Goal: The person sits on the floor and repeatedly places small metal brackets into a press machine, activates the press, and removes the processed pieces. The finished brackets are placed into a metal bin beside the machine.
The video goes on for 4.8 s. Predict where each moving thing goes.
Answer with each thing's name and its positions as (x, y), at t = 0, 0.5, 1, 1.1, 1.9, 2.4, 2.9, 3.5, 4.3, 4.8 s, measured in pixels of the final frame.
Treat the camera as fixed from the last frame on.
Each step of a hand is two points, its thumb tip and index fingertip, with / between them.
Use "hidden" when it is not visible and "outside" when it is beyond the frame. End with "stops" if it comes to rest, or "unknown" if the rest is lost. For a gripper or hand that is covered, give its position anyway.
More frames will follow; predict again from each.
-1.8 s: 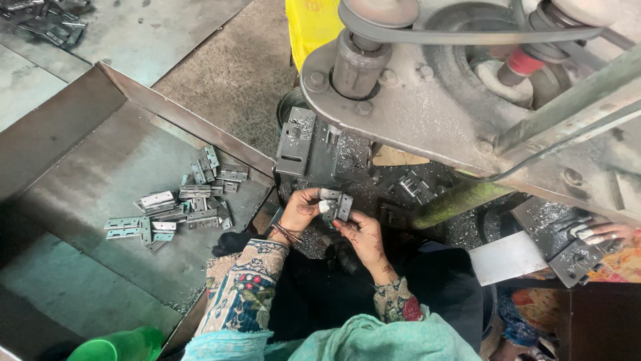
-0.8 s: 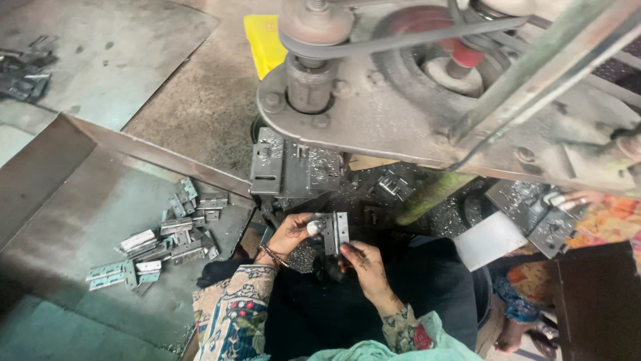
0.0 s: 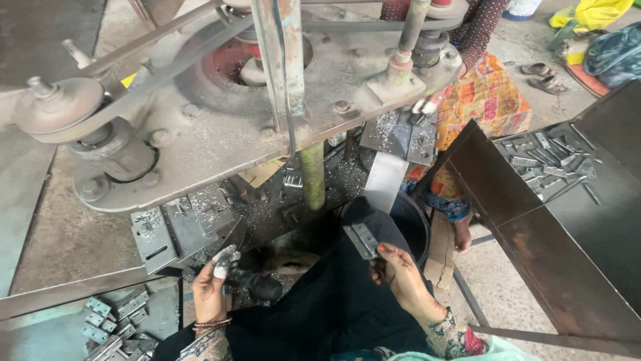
steel hinge: (362, 241) (372, 164) (352, 129) (351, 135) (362, 141) (333, 291) (316, 291) (328, 330) (333, 331) (289, 293)
left hand: (226, 266)/(224, 251) (214, 293)/(211, 279) (222, 288)/(219, 274) (221, 288)/(217, 274) (213, 290)/(210, 276) (311, 303)/(303, 279) (312, 303)/(298, 281) (322, 347)/(317, 332) (326, 347)/(323, 333) (279, 306)/(279, 293)
right hand: (384, 248)/(375, 248) (380, 158)/(369, 159) (365, 148)/(361, 155) (370, 143)/(366, 153) (380, 155)/(378, 159) (342, 275)/(351, 276) (324, 290)/(321, 281) (345, 337)/(340, 321) (345, 334)/(339, 324) (310, 299)/(304, 294)

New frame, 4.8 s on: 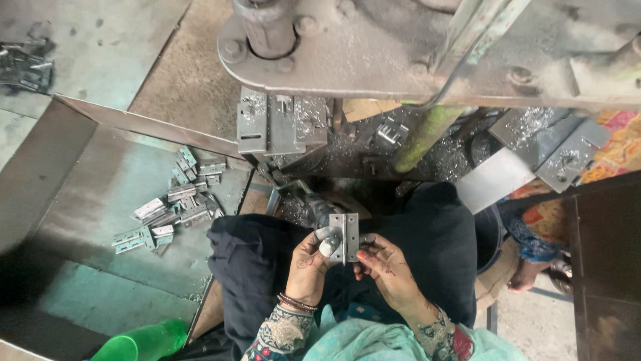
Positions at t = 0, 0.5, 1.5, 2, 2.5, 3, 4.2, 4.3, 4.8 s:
steel hinge: (344, 238) (305, 159) (281, 136) (278, 134) (278, 123) (279, 132) (280, 124) stops
black machine lever handle: (319, 210) (319, 210) (299, 203) (309, 229) (302, 215) (305, 214) (312, 221) (310, 217) (322, 228)
left hand: (330, 244)/(333, 233) (281, 185)/(273, 166) (287, 146)/(288, 144) (281, 145)/(284, 139) (281, 134)/(284, 124) (283, 145)/(285, 138) (284, 142)/(287, 131) stops
right hand: (362, 254)/(357, 247) (320, 163)/(316, 162) (312, 225)/(322, 203) (319, 247)/(328, 220) (314, 234)/(321, 206) (313, 232)/(322, 204) (317, 235)/(322, 202) (315, 231)/(322, 200) (322, 243)/(329, 216)

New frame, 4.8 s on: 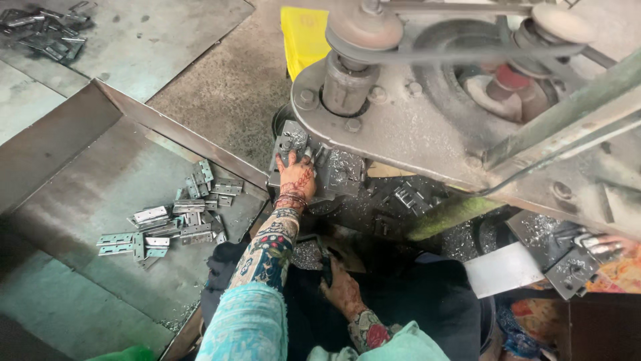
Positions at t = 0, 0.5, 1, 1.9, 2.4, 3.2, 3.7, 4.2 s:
steel hinge: (309, 156) (310, 152) (313, 147) (303, 194) (333, 188) (308, 181) (306, 172) (307, 168)
black machine lever handle: (327, 272) (325, 259) (328, 270) (324, 256) (338, 274) (328, 263) (324, 262) (324, 276)
left hand: (308, 177)/(311, 165) (309, 173)/(314, 158) (313, 174)/(316, 154) (308, 203)/(310, 193) (312, 193)/(313, 187) (310, 189)/(313, 178) (307, 185)/(311, 172) (305, 187)/(312, 170)
right hand: (319, 285)/(332, 258) (320, 271)/(332, 247) (321, 280)/(334, 250) (321, 271)/(331, 244) (341, 203)/(344, 193) (323, 275)/(333, 243) (317, 275)/(331, 244) (317, 291)/(331, 253)

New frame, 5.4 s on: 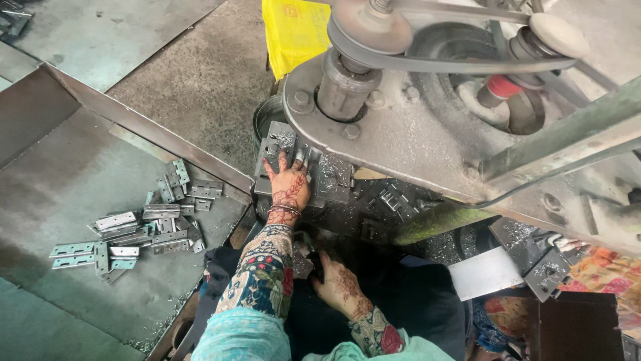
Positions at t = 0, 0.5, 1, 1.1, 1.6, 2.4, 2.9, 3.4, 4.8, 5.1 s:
steel hinge: hidden hidden hidden hidden (173, 242) (297, 187) (292, 171) (295, 166) (297, 155) (297, 154)
left hand: (303, 177)/(307, 160) (306, 179)/(309, 156) (201, 229)/(201, 216) (184, 241)/(186, 219) (193, 258)/(181, 241) (306, 212)/(309, 185) (299, 182)/(296, 175) (297, 179)/(299, 167) (296, 172)/(301, 158) (297, 172)/(302, 158)
right hand: (314, 281)/(323, 250) (313, 283)/(321, 248) (310, 263)/(315, 238) (310, 263)/(315, 238) (313, 261)/(318, 236) (314, 266)/(320, 239) (311, 270)/(324, 237) (311, 280)/(323, 246) (315, 272)/(324, 244) (306, 284)/(317, 253)

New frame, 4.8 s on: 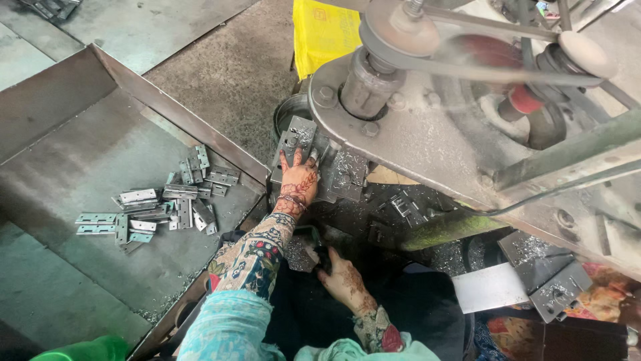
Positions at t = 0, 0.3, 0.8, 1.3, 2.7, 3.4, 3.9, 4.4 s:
steel hinge: (314, 157) (313, 157) (312, 157) (303, 194) (307, 181) (310, 167) (311, 160) (313, 158)
black machine lever handle: (324, 260) (320, 276) (318, 268) (320, 262) (327, 234) (320, 276) (321, 276) (320, 263)
left hand: (311, 174)/(316, 161) (312, 174)/(318, 161) (311, 173)/(314, 163) (307, 213)/(308, 193) (311, 200)/(311, 183) (310, 185)/(313, 177) (308, 178)/(311, 174) (310, 173)/(314, 165)
right hand: (321, 274)/(332, 248) (311, 285)/(324, 255) (314, 282)/(326, 254) (315, 276)/(328, 244) (324, 234)/(326, 216) (315, 290)/(326, 259) (314, 286)/(328, 253) (315, 274)/(328, 250)

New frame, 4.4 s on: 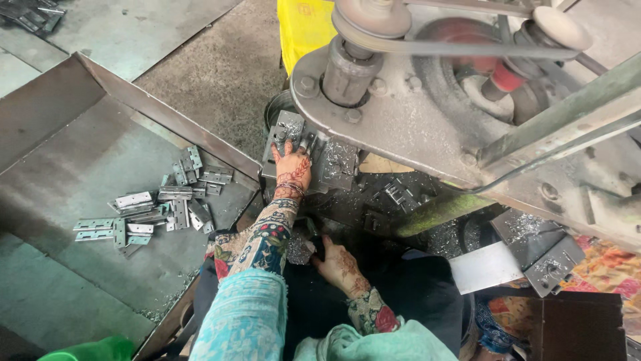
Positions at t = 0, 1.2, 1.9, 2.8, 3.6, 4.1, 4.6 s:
steel hinge: hidden hidden (189, 205) (182, 261) (179, 218) (308, 173) (298, 171)
left hand: (304, 161)/(307, 154) (310, 155)/(312, 146) (211, 212)/(205, 199) (188, 271)/(186, 259) (194, 226)/(175, 215) (315, 200)/(322, 172) (299, 189)/(303, 173)

